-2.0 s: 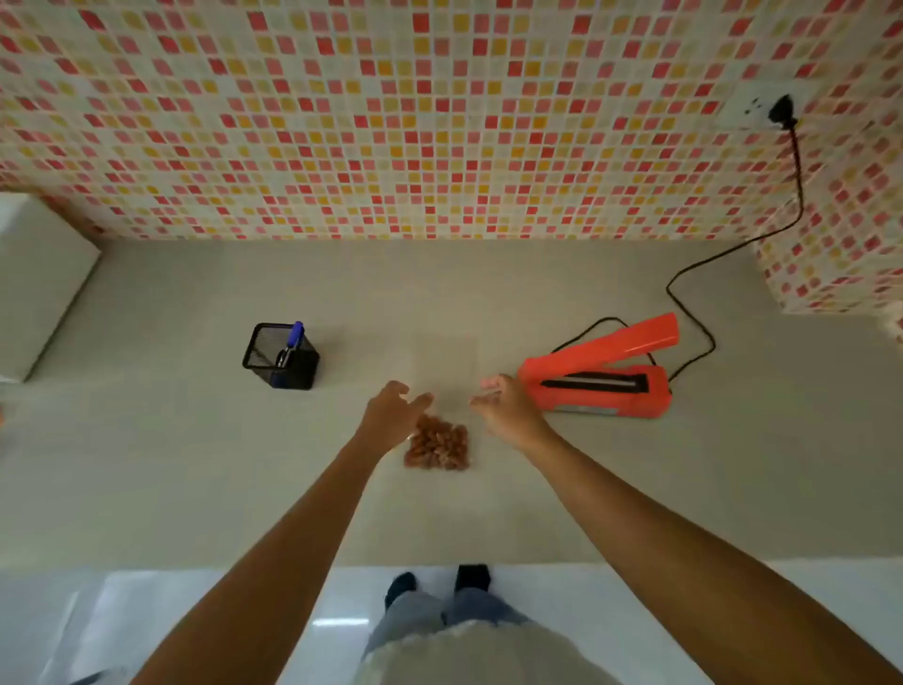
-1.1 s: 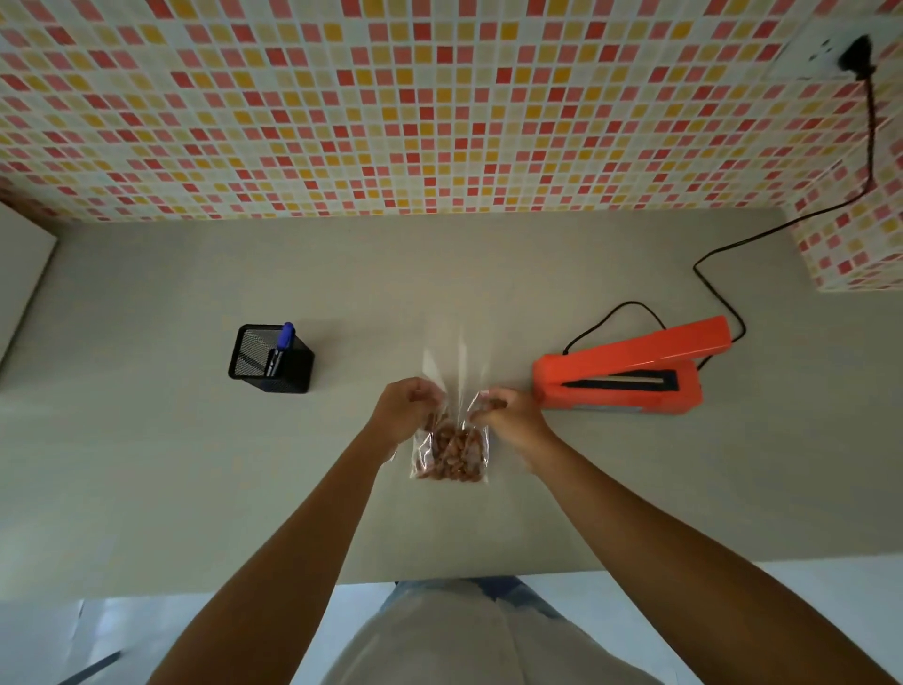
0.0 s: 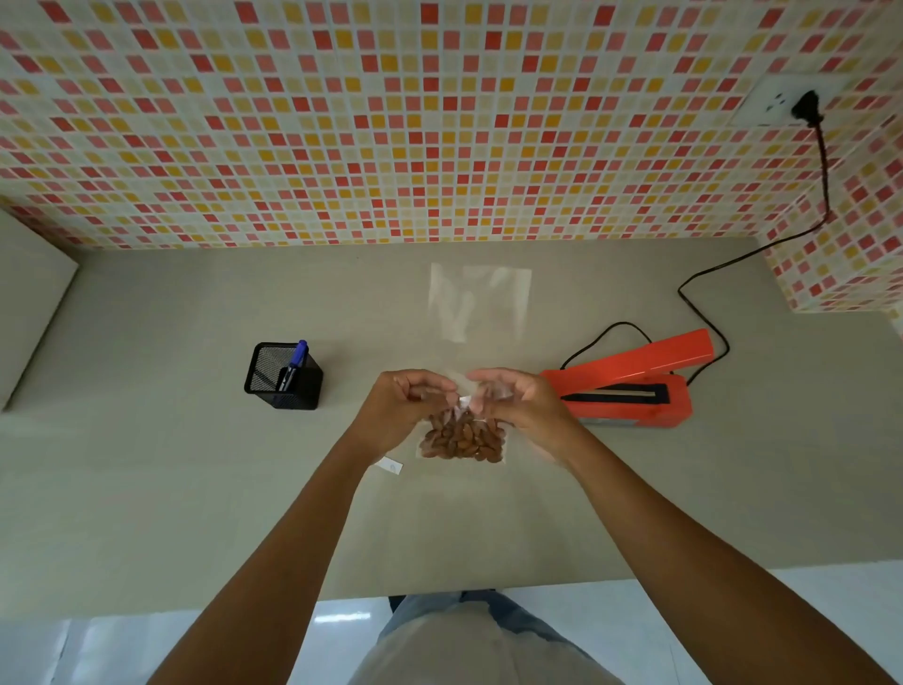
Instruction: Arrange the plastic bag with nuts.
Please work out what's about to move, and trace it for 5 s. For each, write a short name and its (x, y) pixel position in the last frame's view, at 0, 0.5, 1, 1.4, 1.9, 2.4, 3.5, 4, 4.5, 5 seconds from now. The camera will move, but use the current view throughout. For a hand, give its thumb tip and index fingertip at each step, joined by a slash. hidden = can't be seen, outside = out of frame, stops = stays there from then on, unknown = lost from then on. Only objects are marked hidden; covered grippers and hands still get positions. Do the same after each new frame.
clear plastic bag of nuts: (470, 370) (471, 361) (460, 376) (454, 408) (445, 403) (449, 405) (444, 407) (440, 393) (443, 409) (443, 397)
left hand: (451, 402)/(453, 392) (454, 378)/(455, 377) (445, 406)/(444, 395) (433, 427)/(435, 422) (418, 420)/(422, 423) (418, 430)/(420, 424) (453, 467)/(433, 432) (452, 462)/(434, 424) (449, 463)/(434, 431) (443, 449)/(435, 432)
right hand: (471, 406)/(467, 384) (463, 393)/(468, 383) (466, 398)/(458, 392) (464, 426)/(464, 416) (448, 425)/(454, 434) (454, 423)/(476, 399) (438, 358)/(419, 377) (450, 312)/(435, 320) (421, 366)/(404, 381) (447, 311)/(435, 323)

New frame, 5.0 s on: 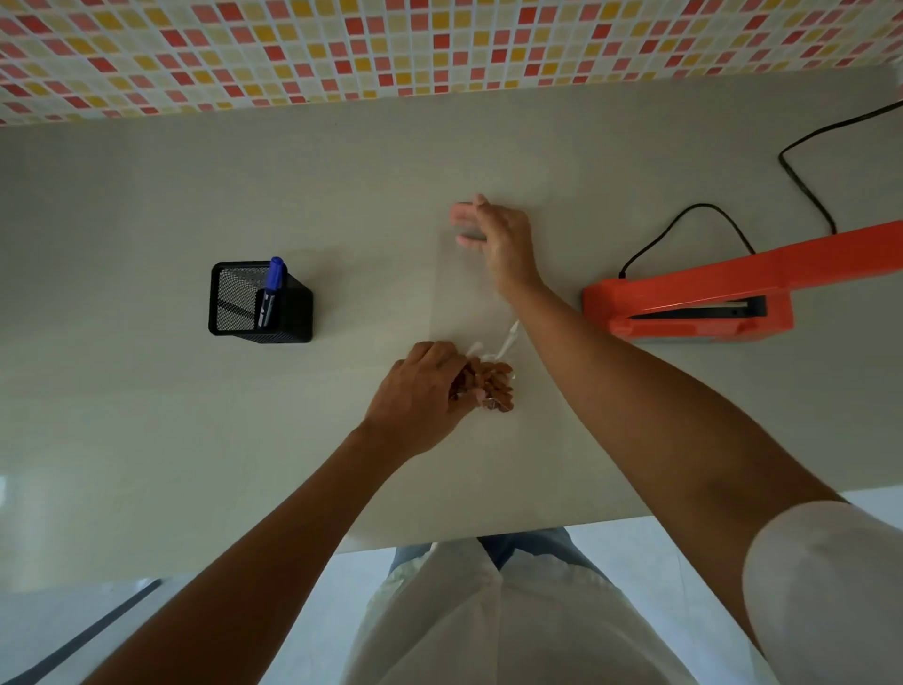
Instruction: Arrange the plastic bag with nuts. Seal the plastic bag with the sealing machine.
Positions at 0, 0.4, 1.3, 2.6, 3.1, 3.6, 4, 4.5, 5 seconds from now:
clear plastic bag of nuts: (473, 322) (478, 325) (470, 320) (589, 441) (752, 423) (734, 410) (711, 409) stops
left hand: (478, 388)/(463, 365) (440, 361)/(448, 345) (445, 348)/(424, 318) (565, 369)/(575, 386) (722, 396)/(735, 416) (693, 357)/(703, 367) (689, 360)/(688, 370) (678, 359)/(680, 365) (682, 360)/(685, 366)
right hand: (473, 203)/(454, 219) (506, 317)/(517, 291) (495, 279)/(493, 280) (660, 402)/(652, 399) (807, 409)/(789, 406) (772, 380)/(755, 380) (748, 372)/(737, 375) (743, 368)/(729, 382) (753, 361)/(742, 379)

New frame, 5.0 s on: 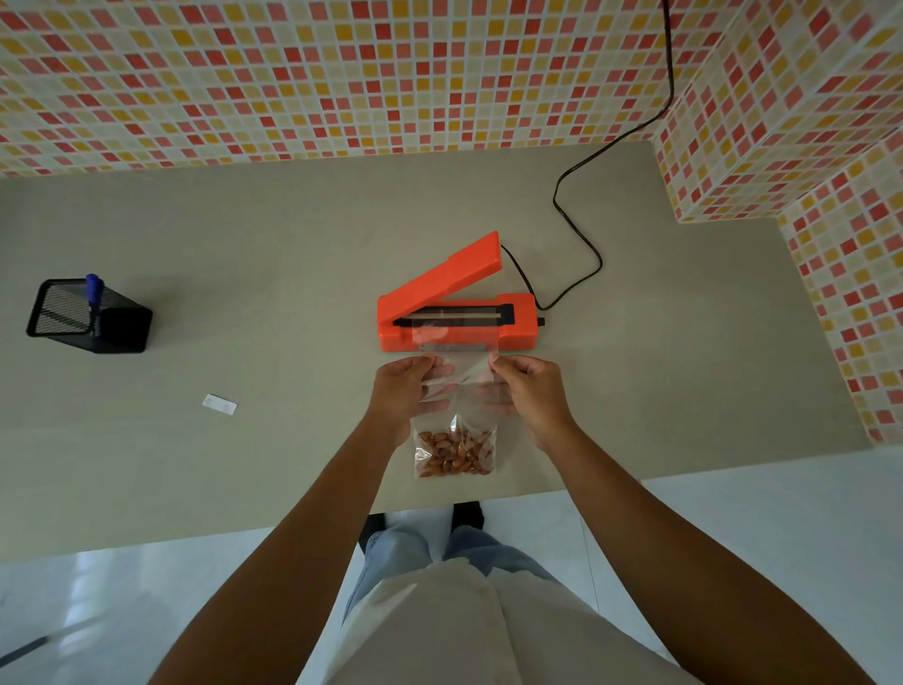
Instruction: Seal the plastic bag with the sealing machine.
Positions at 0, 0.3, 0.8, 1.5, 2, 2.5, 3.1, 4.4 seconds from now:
right hand: (489, 357)/(484, 373) (488, 356)/(483, 368) (529, 304)/(522, 323) (492, 236)/(495, 244) (513, 255)/(516, 261) (524, 267)/(527, 272) (526, 290)/(527, 295) (523, 291)/(526, 302)

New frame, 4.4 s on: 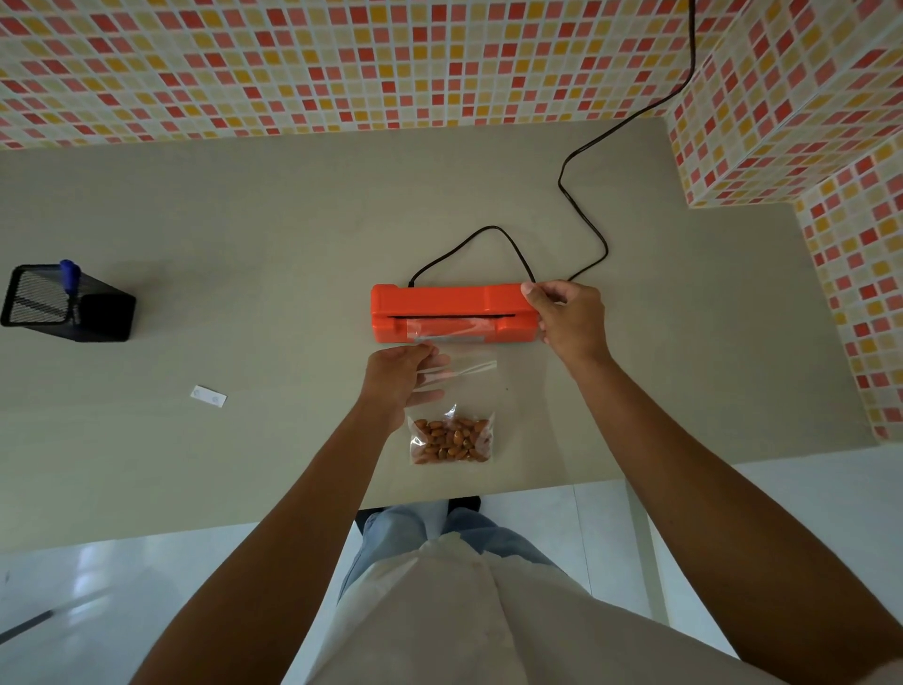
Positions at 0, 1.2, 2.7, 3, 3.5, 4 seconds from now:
clear plastic bag of nuts: (451, 390) (454, 386) (454, 366) (456, 372) (419, 389) (263, 382)
left hand: (430, 347)/(438, 352) (428, 340)/(436, 342) (427, 322)/(441, 332) (433, 333)/(445, 337) (394, 362)/(407, 369) (235, 366)/(259, 365)
right hand: (525, 282)/(527, 293) (512, 238)/(519, 258) (488, 331)/(480, 338) (490, 342)/(486, 357) (456, 374)/(448, 371) (314, 383)/(308, 376)

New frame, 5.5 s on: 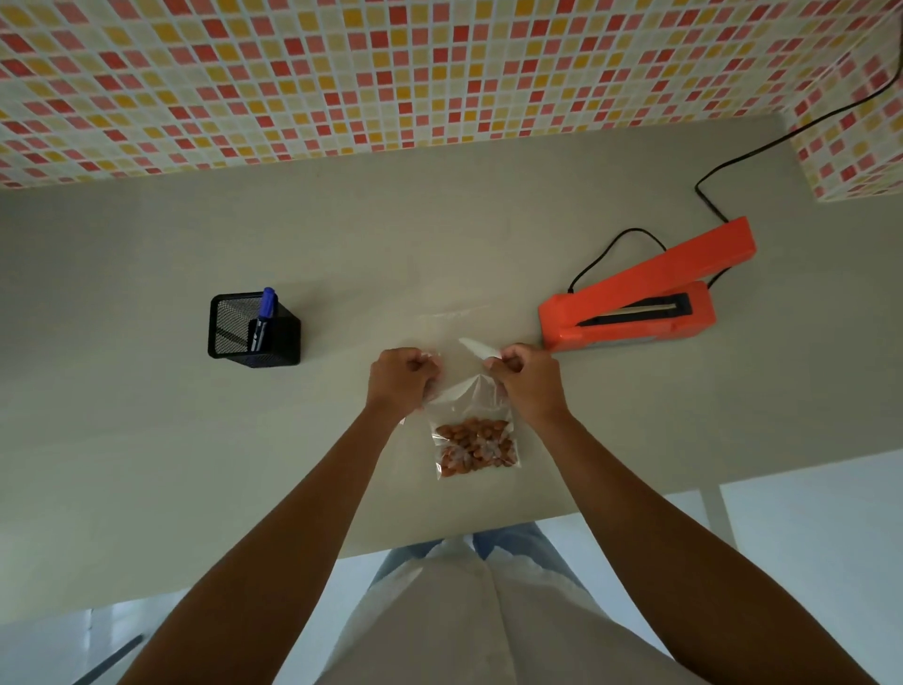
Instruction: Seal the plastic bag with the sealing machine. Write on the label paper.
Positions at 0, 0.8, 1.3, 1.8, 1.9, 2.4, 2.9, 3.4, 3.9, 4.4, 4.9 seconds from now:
blue marker pen: (261, 323) (261, 323) (266, 321) (280, 307) (269, 308) (242, 284) (281, 282) (301, 255) (266, 329) (364, 348) (435, 378)
blue marker cap: (267, 302) (267, 302) (271, 303) (281, 294) (265, 285) (199, 281) (177, 294) (152, 309) (179, 300) (324, 327) (419, 355)
left hand: (435, 363)/(436, 374) (438, 368)/(410, 342) (268, 321)/(250, 309) (266, 297)/(267, 291) (249, 288)/(246, 287) (124, 278)/(136, 283) (182, 308)/(172, 362) (101, 312)/(114, 314) (137, 311)/(149, 309) (329, 368)/(311, 303) (398, 421)/(389, 419)
right hand: (490, 361)/(496, 367) (494, 366)/(503, 345) (396, 356)/(391, 356) (304, 329)/(298, 334) (297, 329)/(292, 341) (257, 258)/(234, 270) (261, 239)/(226, 277) (244, 276)/(215, 282) (208, 346)/(233, 368) (325, 365)/(350, 386) (422, 392)/(433, 418)

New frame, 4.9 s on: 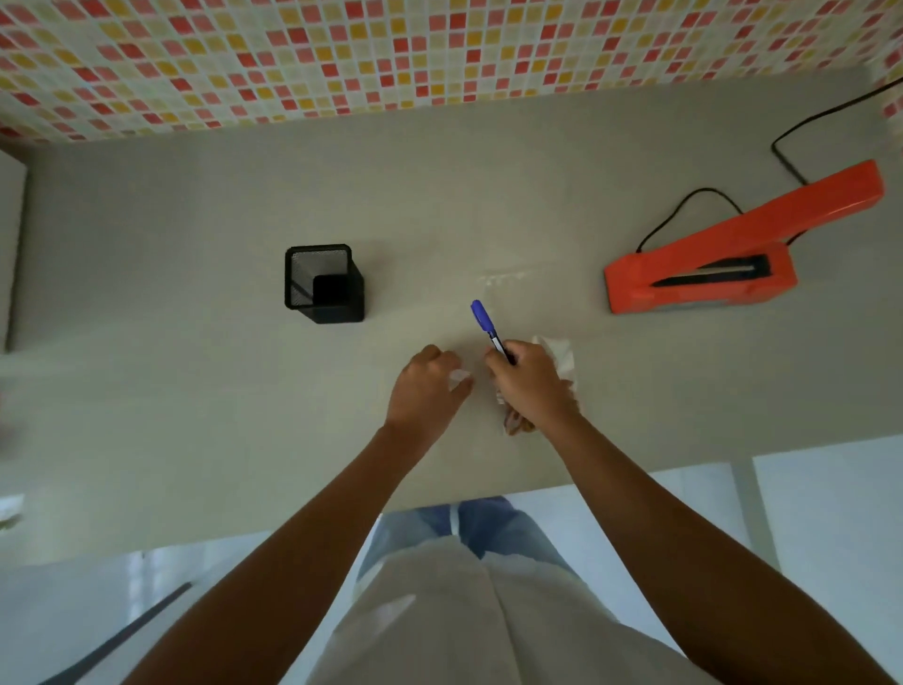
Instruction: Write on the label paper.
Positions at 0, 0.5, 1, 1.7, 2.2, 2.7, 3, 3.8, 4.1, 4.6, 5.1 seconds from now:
blue marker pen: (497, 340) (497, 330) (491, 324) (511, 319) (502, 333) (483, 347) (482, 340) (479, 339) (474, 342) stops
blue marker cap: (483, 316) (485, 307) (480, 301) (528, 287) (531, 342) (515, 351) (512, 330) (505, 321) (499, 326) stops
small white paper label: (460, 376) hidden hidden (459, 371) (451, 372) (444, 372) (440, 373) stops
left hand: (466, 380)/(457, 378) (460, 377)/(455, 385) (455, 384)/(453, 393) (436, 361)/(440, 366) (424, 375)/(442, 362) (434, 372)/(440, 367) (426, 383)/(424, 375) stops
right hand: (491, 351)/(502, 376) (489, 343)/(500, 368) (480, 336)/(495, 363) (490, 309)/(468, 335) (489, 304)/(464, 319) (455, 319)/(439, 334) (448, 324)/(442, 354) (449, 326)/(446, 363) (444, 332)/(455, 369) stops

